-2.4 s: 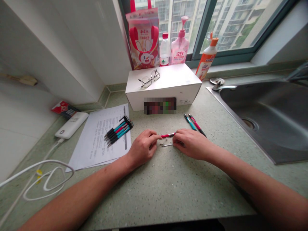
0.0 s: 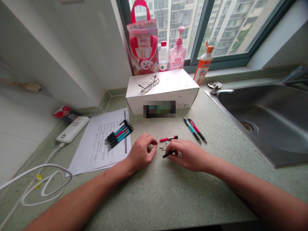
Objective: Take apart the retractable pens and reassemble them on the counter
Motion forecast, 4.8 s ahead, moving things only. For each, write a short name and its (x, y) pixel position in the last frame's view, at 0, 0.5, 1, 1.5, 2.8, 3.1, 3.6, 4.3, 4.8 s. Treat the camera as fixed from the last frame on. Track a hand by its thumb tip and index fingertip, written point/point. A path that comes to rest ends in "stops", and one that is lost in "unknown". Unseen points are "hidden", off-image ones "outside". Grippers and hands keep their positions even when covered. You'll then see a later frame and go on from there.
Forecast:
black pen grip section: (168, 154) (169, 158) (168, 146) (166, 146) stops
left hand: (155, 145)/(156, 146) (157, 145)/(158, 147) (161, 150)/(163, 150) (161, 149)/(162, 147) stops
right hand: (170, 157)/(168, 156) (171, 160)/(170, 159) (168, 147)/(169, 147) (167, 149)/(166, 148) (166, 151)/(163, 144) (167, 148)/(165, 150) (166, 151)/(164, 143) (167, 150)/(164, 143) (167, 149)/(168, 147)

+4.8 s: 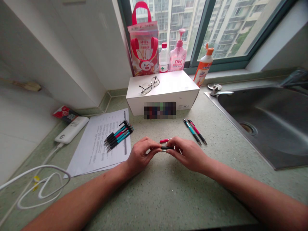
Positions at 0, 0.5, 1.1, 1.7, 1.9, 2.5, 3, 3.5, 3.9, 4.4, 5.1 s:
red pen barrel: (165, 141) (165, 141) (165, 141) (165, 141) (165, 141) (165, 141) (170, 140) (166, 141) (168, 140) (165, 141) (177, 130)
black pen grip section: (166, 148) (169, 155) (168, 158) stops
thin white ink refill: (164, 151) (164, 151) (169, 150) (168, 150) (168, 148) (165, 150) (168, 150) (168, 150) (168, 150) (168, 150) (172, 150)
left hand: (161, 150)/(161, 148) (165, 157)/(165, 156) (161, 149)/(164, 145) (161, 149)/(161, 149) (161, 148)/(160, 149) (161, 149)/(161, 150) (164, 144)/(169, 140) (166, 147)/(165, 147) (160, 141)/(160, 141) (161, 142)/(160, 142) (164, 150)/(163, 147)
right hand: (167, 150)/(168, 149) (170, 145)/(171, 148) (174, 149)/(173, 148) (175, 149)/(176, 151) (177, 147)/(177, 150) (169, 148)/(171, 150) (172, 139)/(169, 136) (171, 141)/(171, 142) (173, 141)/(173, 142) (170, 142)/(169, 142) (177, 137)/(175, 133)

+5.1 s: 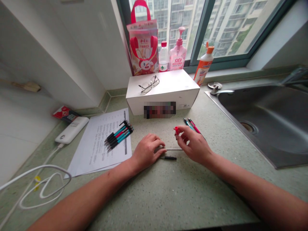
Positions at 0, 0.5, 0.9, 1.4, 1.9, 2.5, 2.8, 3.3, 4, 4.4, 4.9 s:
red pen barrel: (177, 130) (179, 126) (175, 129) (174, 131) (174, 134) (175, 132) (173, 134) (171, 137) (167, 141) (167, 142) (170, 143)
black pen grip section: (169, 158) (169, 158) (169, 158) (169, 158) (169, 158) (155, 135) (151, 132) (154, 134) (158, 141) stops
thin white ink refill: (173, 150) (169, 136) (164, 131) (163, 132) (163, 130) (166, 126) (163, 130) (163, 133) hidden hidden hidden
left hand: (165, 150)/(163, 147) (158, 141)/(159, 141) (153, 137)/(157, 135) (152, 136)/(156, 134) (164, 147)/(163, 135) (154, 138)/(154, 135) (150, 135)/(149, 132) (151, 136)/(153, 134) (160, 143)/(161, 142) (160, 142)/(160, 144) (161, 145)/(162, 143)
right hand: (178, 136)/(175, 132) (180, 130)/(177, 127) (178, 132)/(173, 129) (176, 133)/(173, 130) (176, 137)/(172, 133) (179, 134)/(169, 125) (180, 136)/(168, 130) (182, 136)/(169, 132) (173, 143)/(166, 142) (174, 143)/(166, 143) (171, 146)/(167, 144)

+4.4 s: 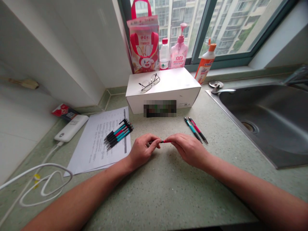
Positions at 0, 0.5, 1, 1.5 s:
left hand: (160, 142)/(160, 144) (161, 144)/(162, 142) stops
right hand: (174, 143)/(166, 143) (171, 146)/(167, 143) (167, 148)/(166, 146) (168, 145)/(168, 146)

